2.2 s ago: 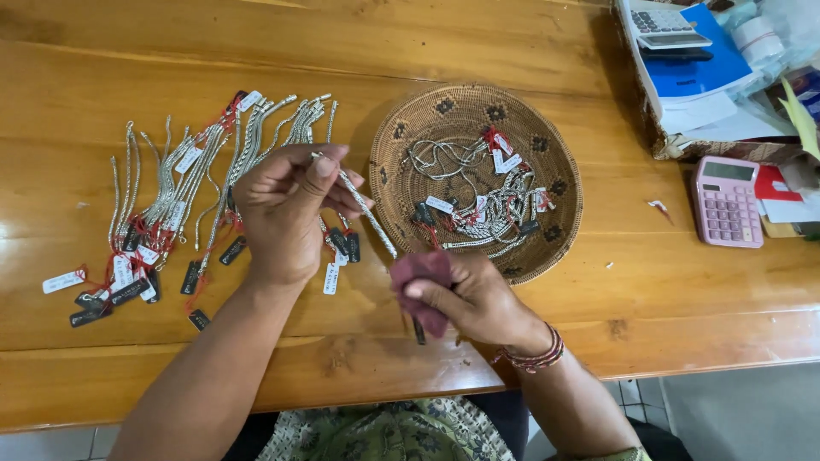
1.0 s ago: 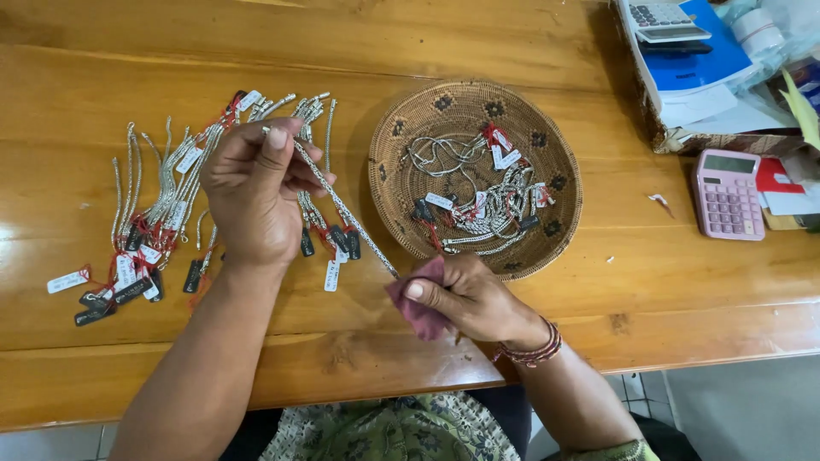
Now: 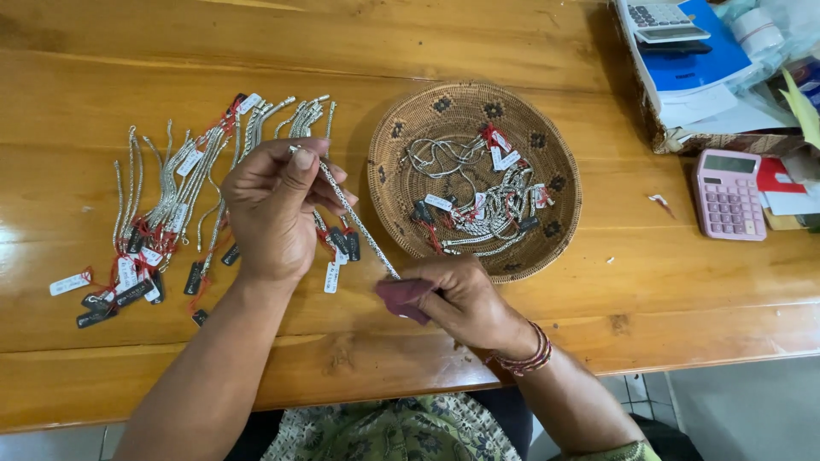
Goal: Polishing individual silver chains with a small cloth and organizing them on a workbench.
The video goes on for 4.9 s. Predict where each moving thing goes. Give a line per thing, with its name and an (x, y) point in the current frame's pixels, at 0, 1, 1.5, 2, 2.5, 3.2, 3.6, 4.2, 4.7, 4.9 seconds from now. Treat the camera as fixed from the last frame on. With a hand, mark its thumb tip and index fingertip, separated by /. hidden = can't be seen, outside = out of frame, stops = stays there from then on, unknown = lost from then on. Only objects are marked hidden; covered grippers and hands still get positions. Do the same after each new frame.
small maroon polishing cloth: (405, 297) (417, 298) (431, 275) (447, 267) (401, 230) (392, 220) (383, 226) (392, 231) (381, 238) (387, 224)
silver chain with tags: (361, 228) (381, 243) (392, 239) (377, 221) (379, 221) hidden hidden hidden (373, 205) (372, 203)
left hand: (309, 153)/(322, 145) (351, 187)/(361, 176) (366, 201)/(379, 190) (367, 209)/(377, 194) (379, 202)/(387, 191) (368, 187)/(396, 199) (364, 185)/(388, 194) (369, 191)/(389, 196) (356, 183)/(376, 190) (365, 185)/(385, 201)
right hand: (396, 289)/(386, 299) (409, 285)/(398, 294) (420, 276)/(408, 293) (438, 273)/(423, 258) (389, 211)/(378, 226) (378, 201)/(379, 228) (373, 210)/(375, 229) (377, 214)/(381, 241) (386, 213)/(377, 225) (385, 211)/(377, 231)

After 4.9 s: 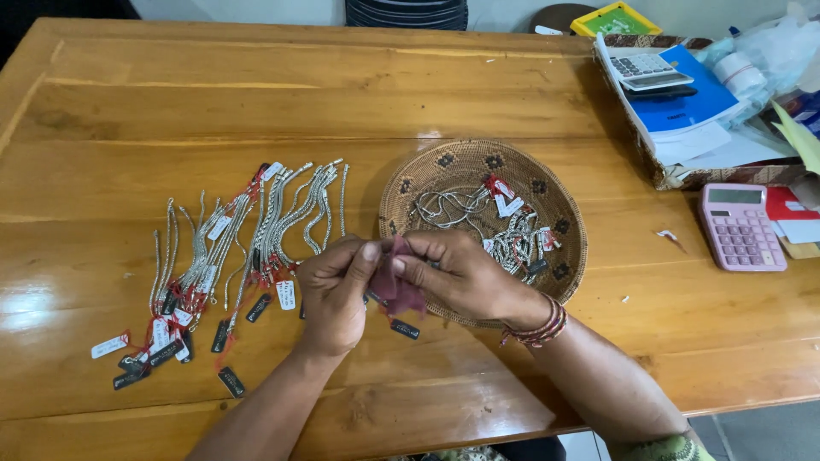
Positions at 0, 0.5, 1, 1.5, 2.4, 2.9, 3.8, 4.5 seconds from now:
small maroon polishing cloth: (396, 279) (398, 275) (394, 283) (392, 287) (398, 282) (391, 281) (396, 288) (403, 295)
left hand: (375, 243)/(393, 256) (367, 239)/(386, 242) (365, 239)/(386, 241) (358, 240)/(379, 241) (354, 240)/(375, 241) (349, 238)/(370, 239) (365, 245)/(382, 251) (333, 231)/(352, 233)
right hand: (393, 267)/(386, 285) (395, 265)/(384, 283) (398, 273)/(388, 288) (391, 290)/(376, 300) (387, 265)/(376, 289) (382, 275)/(381, 287) (393, 263)/(388, 279) (387, 283)/(385, 301)

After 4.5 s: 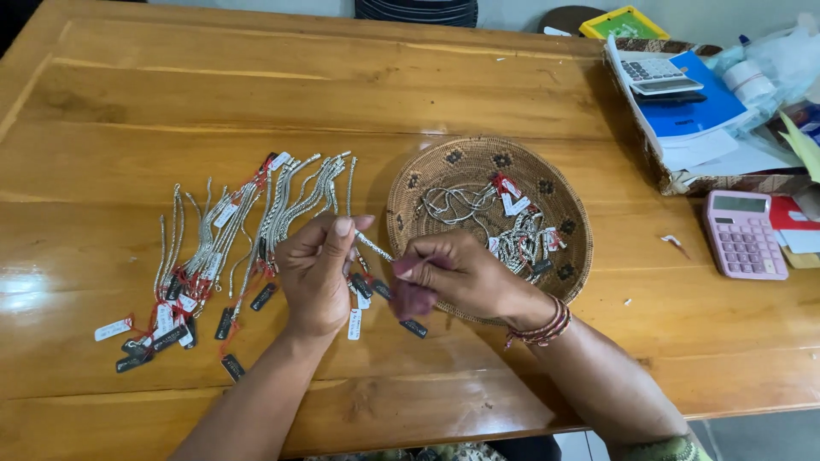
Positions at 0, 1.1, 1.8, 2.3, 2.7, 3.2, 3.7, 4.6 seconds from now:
small maroon polishing cloth: (413, 288) (393, 284) (392, 307) (391, 291) (374, 285) (386, 301) (375, 280) (397, 285)
silver chain with tags: (381, 252) (364, 249) (352, 261) (341, 250) (323, 244) (333, 256) (333, 249) (345, 253)
left hand: (344, 222)/(363, 225) (315, 208)/(343, 213) (293, 198)/(324, 208) (262, 188)/(296, 196) (244, 185)/(280, 192) (242, 186)/(277, 191) (258, 187)/(293, 196) (288, 197)/(319, 206)
right hand: (397, 276)/(394, 294) (391, 284)/(384, 294) (388, 307)/(372, 304) (409, 293)/(397, 301) (405, 294)/(394, 303) (395, 306)/(388, 317) (400, 282)/(391, 293) (383, 278)/(376, 290)

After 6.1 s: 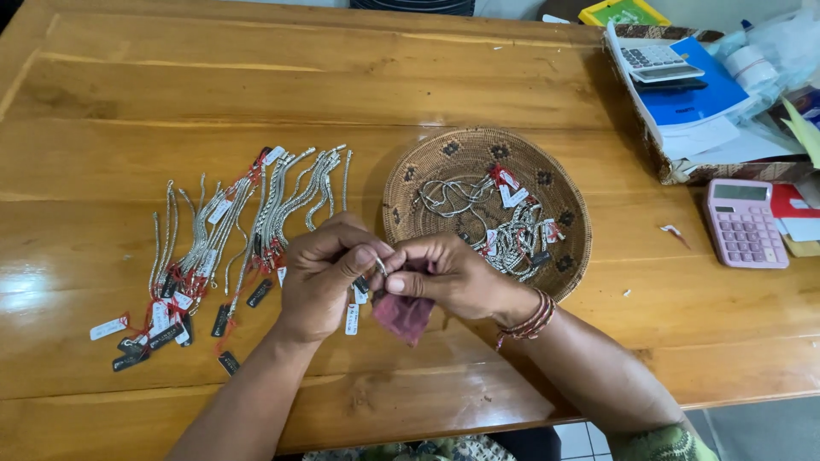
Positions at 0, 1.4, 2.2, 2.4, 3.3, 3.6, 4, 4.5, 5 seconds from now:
small maroon polishing cloth: (404, 309) (413, 251) (388, 277) (391, 294) (446, 271) (414, 275) (414, 294) (408, 353) (416, 370)
silver chain with tags: (379, 264) (371, 236) (371, 243) (378, 246) (369, 271) (380, 255) (405, 289) (400, 314) (403, 333)
left hand: (371, 248)/(384, 253) (366, 228)/(383, 235) (361, 232)/(380, 229) (375, 241)/(391, 236) (348, 229)/(369, 248) (394, 253)/(397, 283) (413, 288)/(431, 282) (394, 290)/(409, 292) (397, 311)/(406, 315)
right hand: (383, 277)/(383, 281) (432, 249)/(399, 223) (386, 265)/(384, 276) (379, 277)/(374, 291) (451, 271)/(436, 257) (431, 297)/(400, 250) (415, 303)/(411, 319) (427, 359)/(410, 374) (432, 360)/(420, 397)

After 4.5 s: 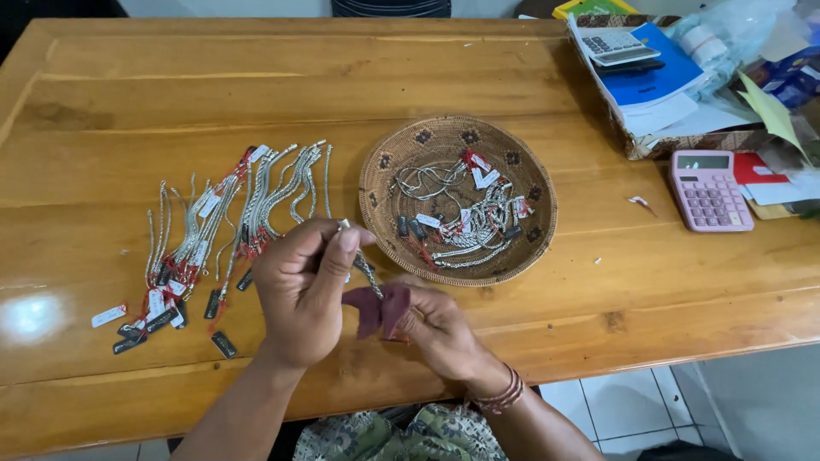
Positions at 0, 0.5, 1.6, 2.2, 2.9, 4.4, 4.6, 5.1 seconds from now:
small maroon polishing cloth: (379, 309) (374, 305) (416, 260) (401, 261) (391, 289) (388, 281) (404, 276) (373, 289)
silver chain with tags: (365, 268) (362, 274) (379, 254) hidden hidden hidden (369, 270) (350, 221)
left hand: (351, 236)/(370, 243) (354, 252)/(366, 261) (375, 267)/(383, 287) (409, 293)/(412, 293) (395, 296)/(410, 312) (393, 305)/(395, 319) (373, 284)/(379, 283) (339, 161)/(338, 165)
right hand: (395, 311)/(383, 329) (386, 293)/(380, 330) (416, 274)/(410, 289) (405, 263)/(403, 279) (399, 283)/(386, 278) (407, 256)/(418, 285) (415, 251)/(413, 286) (374, 292)/(381, 296)

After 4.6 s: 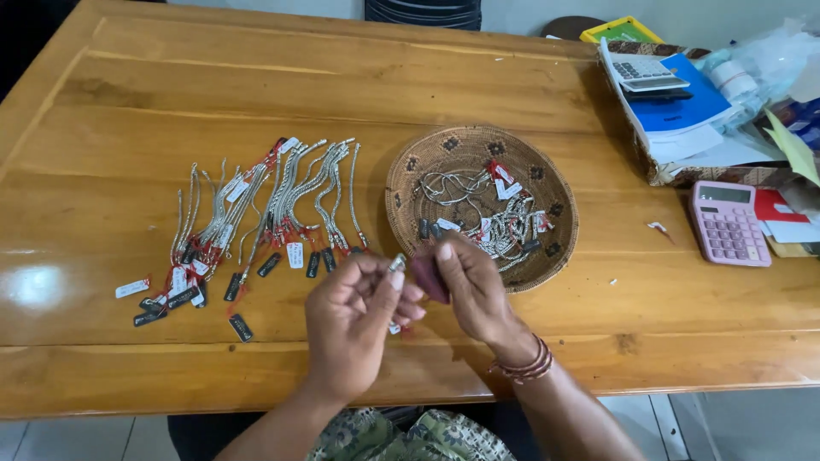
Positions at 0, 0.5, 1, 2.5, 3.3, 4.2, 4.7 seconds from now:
small maroon polishing cloth: (430, 275) (390, 288) (382, 263) (384, 273) (404, 310) (520, 226) (562, 221)
silver chain with tags: (397, 266) (376, 219) (384, 213) (376, 191) stops
left hand: (401, 280)/(406, 280) (369, 159)/(367, 163) (371, 166)/(370, 164) (342, 149)/(354, 135) (387, 148)/(379, 122) (511, 203)/(509, 207) (503, 188)/(515, 179)
right hand: (444, 252)/(437, 286) (391, 290)/(397, 295) (397, 275)/(395, 276) (375, 265)/(389, 265) (384, 314)/(402, 296) (514, 232)/(514, 226) (528, 209)/(519, 216)

